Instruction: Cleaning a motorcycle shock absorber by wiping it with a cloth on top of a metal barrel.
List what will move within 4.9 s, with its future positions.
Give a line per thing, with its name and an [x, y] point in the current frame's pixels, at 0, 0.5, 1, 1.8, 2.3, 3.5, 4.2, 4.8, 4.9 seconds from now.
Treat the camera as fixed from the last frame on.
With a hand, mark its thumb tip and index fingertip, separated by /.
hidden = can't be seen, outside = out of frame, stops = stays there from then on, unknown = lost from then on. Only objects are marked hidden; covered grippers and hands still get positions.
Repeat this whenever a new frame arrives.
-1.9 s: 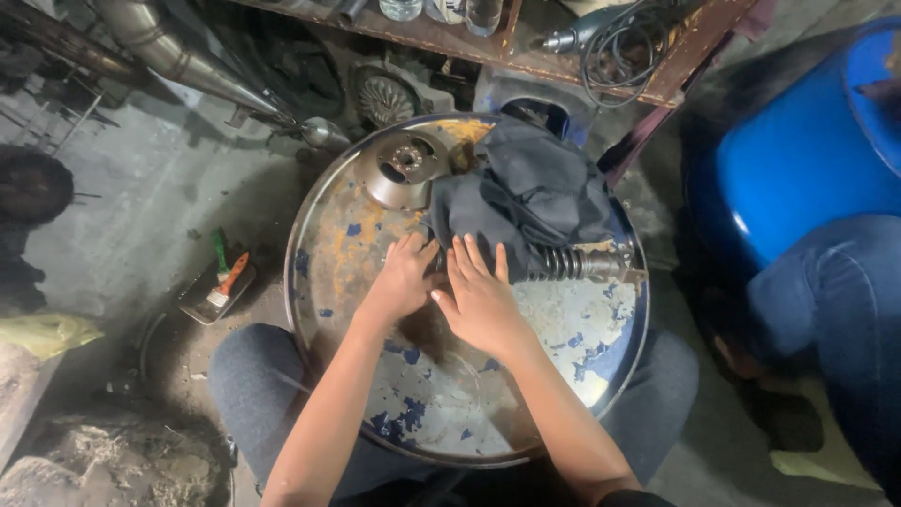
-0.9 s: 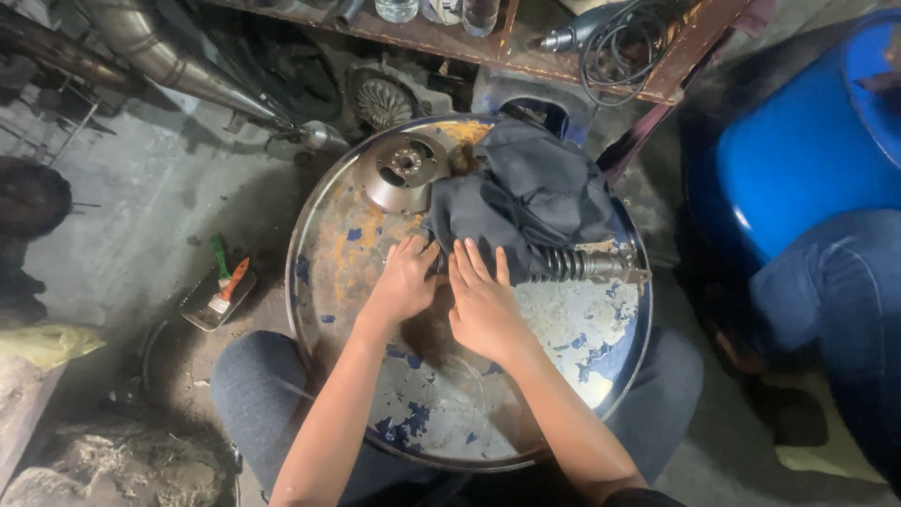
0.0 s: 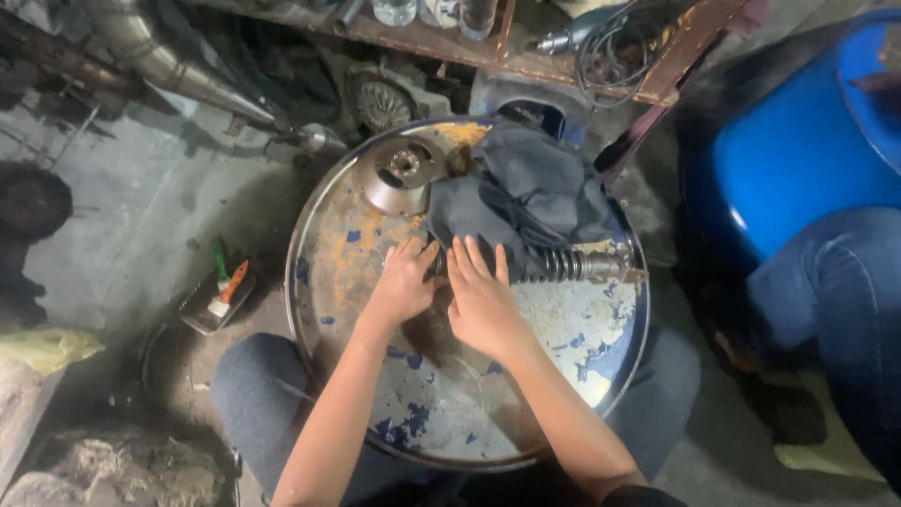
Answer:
right hand: [454, 300]/[450, 255] [450, 306]/[452, 262] [465, 300]/[452, 257] [465, 294]/[453, 247] [463, 306]/[454, 257] [475, 307]/[458, 263] [474, 296]/[458, 254] [479, 298]/[458, 249] [481, 309]/[459, 260]

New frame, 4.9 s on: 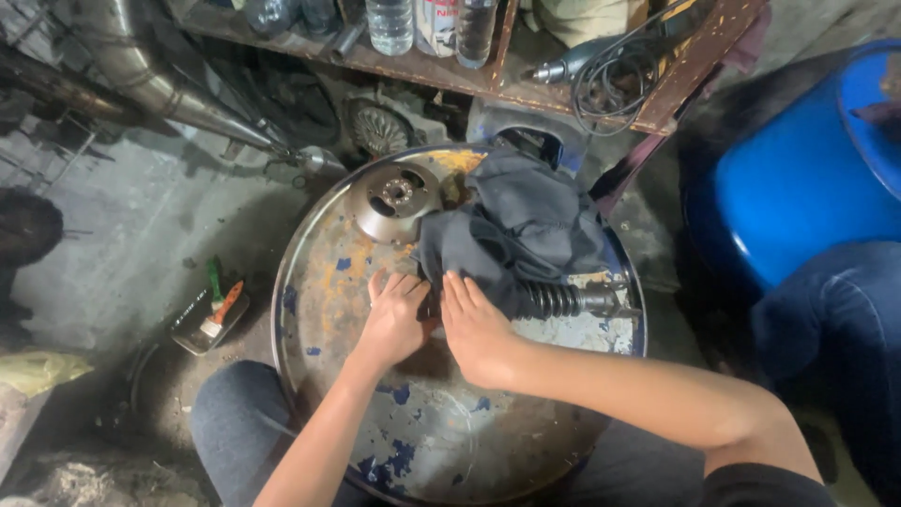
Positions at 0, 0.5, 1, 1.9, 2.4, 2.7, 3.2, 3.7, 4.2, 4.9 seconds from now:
right hand: [467, 348]/[446, 297] [466, 331]/[443, 283] [462, 348]/[444, 298] [459, 333]/[442, 288] [459, 340]/[444, 298] [465, 321]/[444, 277] [463, 343]/[444, 293] [460, 336]/[445, 288] [461, 348]/[445, 297] [457, 345]/[443, 297]

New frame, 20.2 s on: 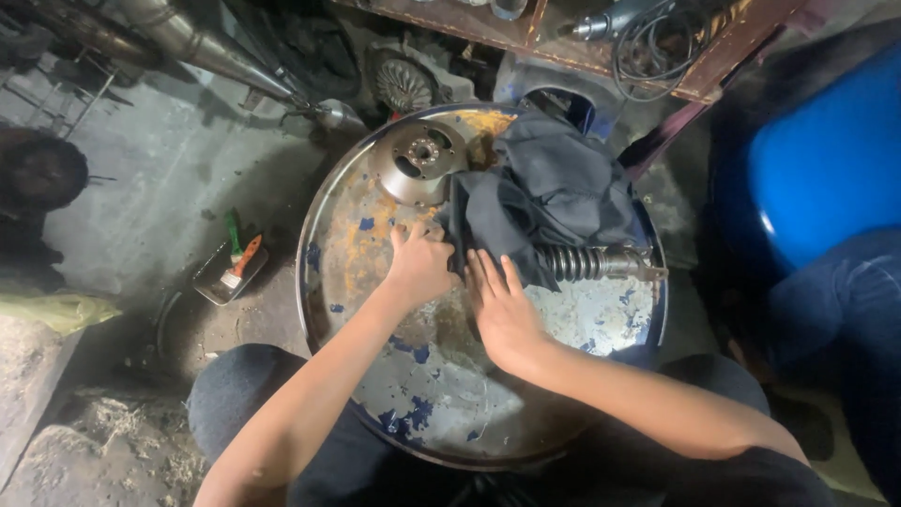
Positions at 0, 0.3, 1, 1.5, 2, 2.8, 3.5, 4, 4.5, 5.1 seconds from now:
black coil-spring shock absorber: [559, 262] [553, 266] [557, 269] [562, 266] [563, 266] [563, 265] [560, 266] [562, 267] [560, 266] [563, 280]
right hand: [487, 315]/[468, 270] [486, 293]/[468, 252] [502, 319]/[480, 268] [495, 332]/[484, 288] [496, 325]/[483, 279] [491, 320]/[478, 279] [489, 334]/[477, 277] [489, 312]/[477, 256] [490, 293]/[475, 249] [490, 298]/[482, 272]

